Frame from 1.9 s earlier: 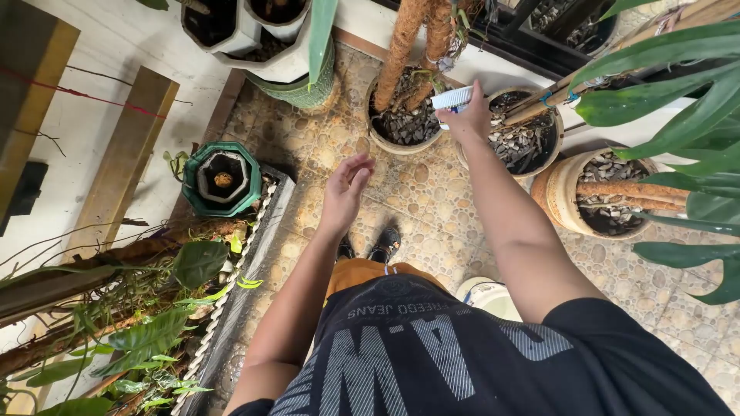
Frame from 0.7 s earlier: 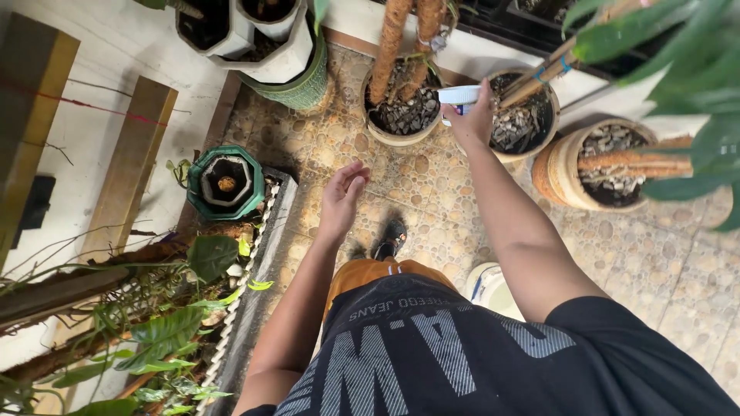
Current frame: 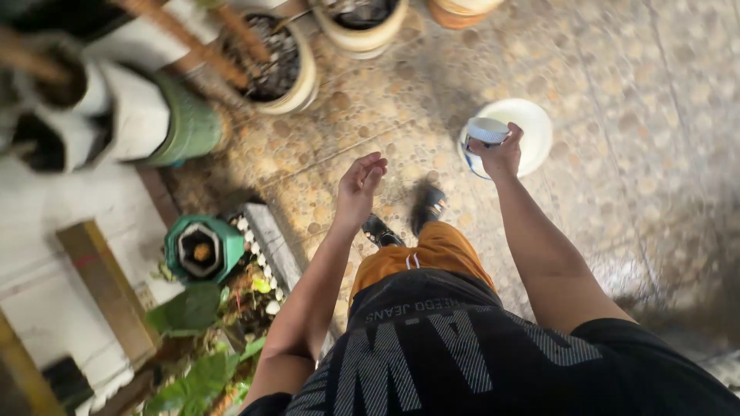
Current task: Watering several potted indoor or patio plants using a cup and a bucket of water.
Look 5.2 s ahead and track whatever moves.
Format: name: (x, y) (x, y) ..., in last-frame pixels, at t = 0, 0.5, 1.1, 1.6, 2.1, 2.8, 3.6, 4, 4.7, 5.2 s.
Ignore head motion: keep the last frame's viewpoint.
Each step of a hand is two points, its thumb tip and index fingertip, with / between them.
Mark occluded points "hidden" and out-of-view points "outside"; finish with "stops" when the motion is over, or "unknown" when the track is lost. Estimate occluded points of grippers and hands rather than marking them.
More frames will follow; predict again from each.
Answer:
small white ribbed plastic cup: (486, 134) (538, 149) (498, 147) (507, 121) (560, 114) (493, 100) (271, 68) (171, 4) (228, 24) outside
left hand: (378, 170)/(378, 156) (509, 141)/(505, 133) (497, 126)/(496, 121) (474, 123)/(474, 117) (505, 125)/(507, 114) (370, 199)/(363, 183) (179, 153)/(178, 139) (165, 160)/(165, 148) (164, 137)/(161, 125) (160, 128)/(159, 117)
right hand: (469, 144)/(513, 124) (525, 155)/(557, 145) (493, 151)/(511, 144) (495, 128)/(519, 119) (542, 124)/(578, 108) (476, 123)/(514, 82) (267, 97)/(284, 44) (176, 36)/outside (230, 51)/outside (214, 25)/outside

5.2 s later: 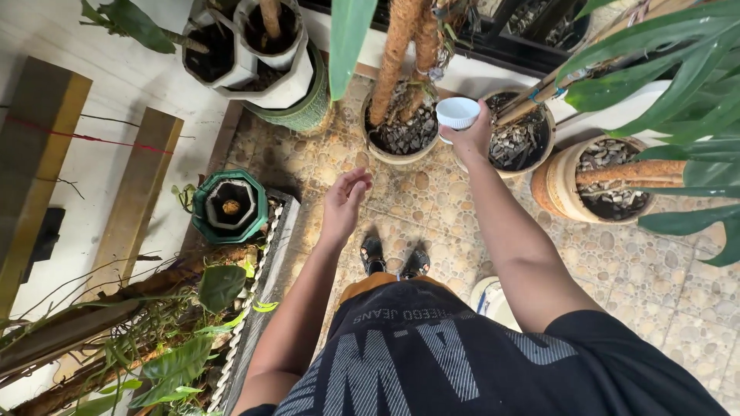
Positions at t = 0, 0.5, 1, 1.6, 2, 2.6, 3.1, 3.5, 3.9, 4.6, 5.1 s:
small white ribbed plastic cup: (457, 116) (443, 115) (446, 134) (405, 106) (443, 150) (450, 119) (447, 150) (461, 154) (533, 294) (564, 382) (519, 327)
left hand: (362, 183)/(363, 170) (357, 187)/(357, 172) (354, 189)/(355, 175) (331, 193)/(332, 179) (349, 186)/(350, 172) (347, 188)/(350, 176) (343, 190)/(346, 177) (356, 210)/(360, 198) (473, 270)/(477, 259) (572, 380)/(573, 371) (529, 317)/(529, 312)
right hand: (438, 130)/(483, 100) (428, 132)/(467, 97) (431, 148)/(470, 115) (392, 119)/(420, 96) (428, 158)/(461, 136) (434, 129)/(471, 107) (435, 163)/(463, 140) (448, 164)/(483, 139) (522, 289)/(564, 293) (556, 378)/(578, 392) (513, 322)/(529, 333)

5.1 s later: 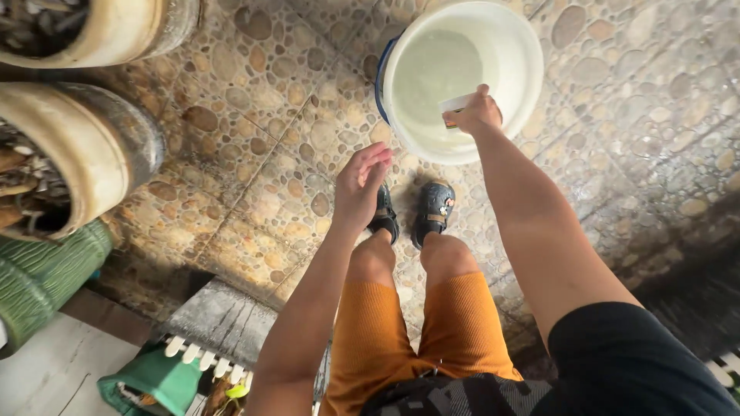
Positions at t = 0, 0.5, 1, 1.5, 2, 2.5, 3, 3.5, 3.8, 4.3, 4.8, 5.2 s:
small white ribbed plastic cup: (458, 109) (447, 64) (487, 99) outside outside outside outside outside outside outside outside outside
left hand: (382, 163)/(383, 145) (366, 139)/(367, 122) (334, 288)/(332, 245) outside outside outside outside outside outside outside outside outside
right hand: (443, 118)/(481, 90) (431, 90)/(466, 56) (455, 131)/(528, 74) outside unknown

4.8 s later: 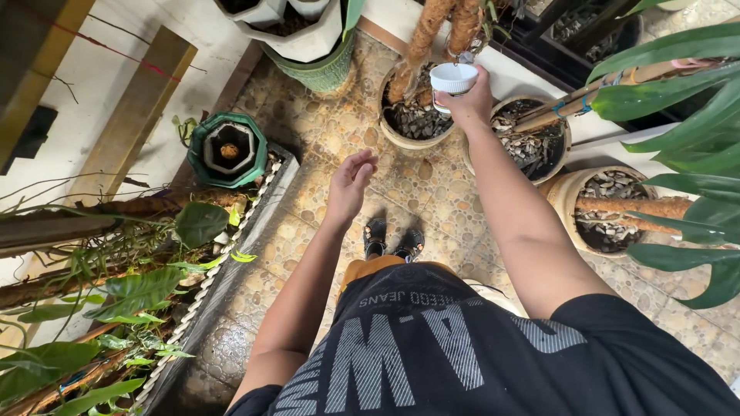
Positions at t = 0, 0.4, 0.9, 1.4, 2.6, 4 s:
small white ribbed plastic cup: (452, 82) (473, 127) (450, 89) (476, 145) (530, 317) (494, 316)
left hand: (369, 166)/(369, 151) (381, 161)/(382, 146) (366, 165)/(367, 151) (387, 160)/(389, 147) (500, 288)/(506, 279) (488, 308)/(489, 303)
right hand: (437, 97)/(477, 67) (457, 136)/(497, 112) (436, 104)/(476, 75) (463, 154)/(502, 128) (517, 312)/(562, 324) (484, 317)/(502, 321)

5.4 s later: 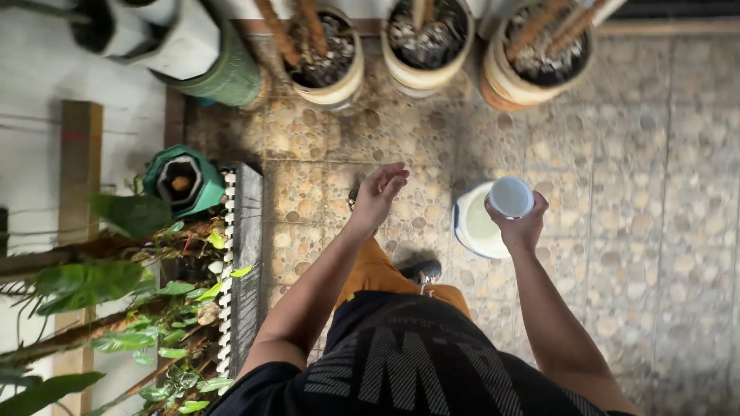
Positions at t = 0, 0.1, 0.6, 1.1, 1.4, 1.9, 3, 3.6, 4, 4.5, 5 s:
small white ribbed plastic cup: (510, 198) (486, 175) (348, 76) outside outside outside outside outside outside outside (350, 19)
left hand: (400, 178)/(402, 167) (372, 167)/(375, 155) (237, 83)/(241, 73) (195, 67)/(200, 59) (202, 43)/(208, 37) (215, 25)/(219, 18) (196, 52)/(200, 45) (208, 37)/(214, 31) (213, 36)/(218, 30) (213, 39)/(219, 34) (240, 62)/(249, 57)
right hand: (487, 204)/(533, 191) (464, 186)/(509, 170) (333, 94)/(365, 60) (266, 0)/outside (284, 11)/outside outside (260, 3)/outside outside (304, 1)/outside (308, 6)/outside (343, 37)/outside

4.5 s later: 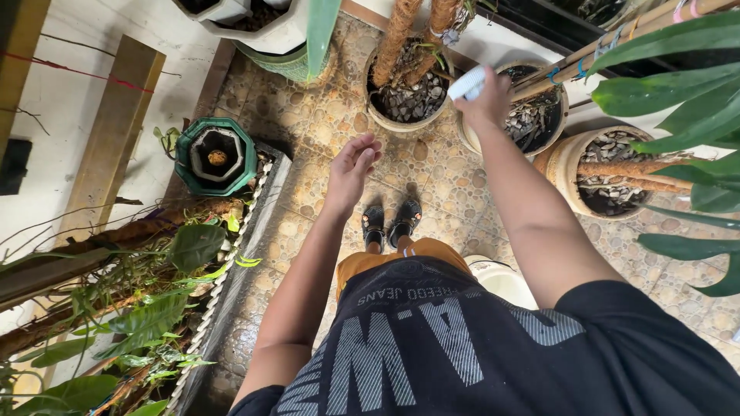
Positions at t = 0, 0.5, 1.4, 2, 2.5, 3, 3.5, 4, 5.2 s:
small white ribbed plastic cup: (467, 86) (489, 140) (548, 380) (506, 324) (493, 293) (524, 303) (579, 374) (600, 351) (673, 125)
left hand: (370, 150)/(373, 137) (386, 181)/(391, 168) (560, 381)/(561, 369) (528, 325)/(527, 317) (518, 299)/(518, 294) (537, 316)/(539, 310) (590, 389)/(592, 377) (586, 346)/(586, 328) (583, 185)/(574, 184)
right hand: (454, 107)/(487, 68) (473, 152)/(514, 127) (538, 375)/(567, 387) (503, 319)/(521, 328) (488, 290)/(501, 296) (513, 300)/(533, 310) (560, 371)/(592, 383) (581, 353)/(619, 354) (656, 138)/(673, 121)

